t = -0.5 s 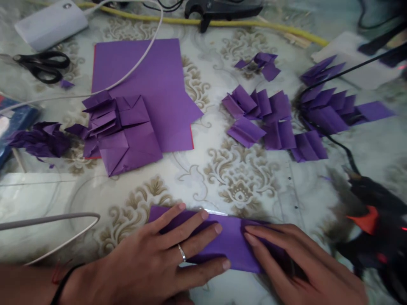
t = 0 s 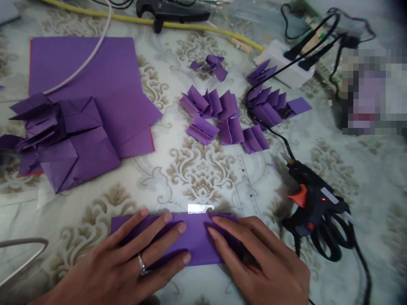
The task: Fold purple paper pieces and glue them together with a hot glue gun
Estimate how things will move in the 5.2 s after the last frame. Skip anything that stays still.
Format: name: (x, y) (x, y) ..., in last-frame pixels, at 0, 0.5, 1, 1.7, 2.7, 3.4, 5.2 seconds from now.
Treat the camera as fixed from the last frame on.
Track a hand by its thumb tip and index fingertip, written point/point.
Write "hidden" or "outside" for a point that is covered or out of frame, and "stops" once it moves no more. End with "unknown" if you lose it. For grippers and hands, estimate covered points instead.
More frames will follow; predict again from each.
left hand: (166, 295)/(189, 255) (167, 291)/(187, 262) (174, 297)/(187, 259) (160, 264)/(208, 256) (174, 254)/(211, 247) (191, 279)/(216, 249) (159, 270)/(175, 249)
right hand: (216, 228)/(213, 220) (221, 238)/(217, 225) (219, 235)/(214, 220) (227, 253)/(222, 230) (225, 251)/(222, 225) (229, 252)/(224, 224) unknown

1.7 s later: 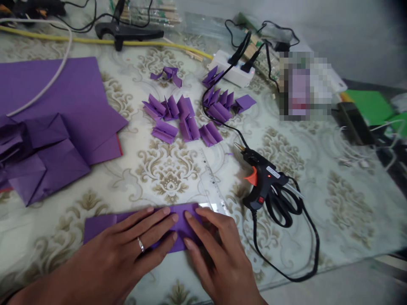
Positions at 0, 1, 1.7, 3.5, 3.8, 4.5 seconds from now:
left hand: (136, 257)/(178, 242) (149, 247)/(181, 234) (164, 265)/(183, 234) (132, 261)/(149, 241) (134, 259)/(149, 238) (135, 255)/(154, 237)

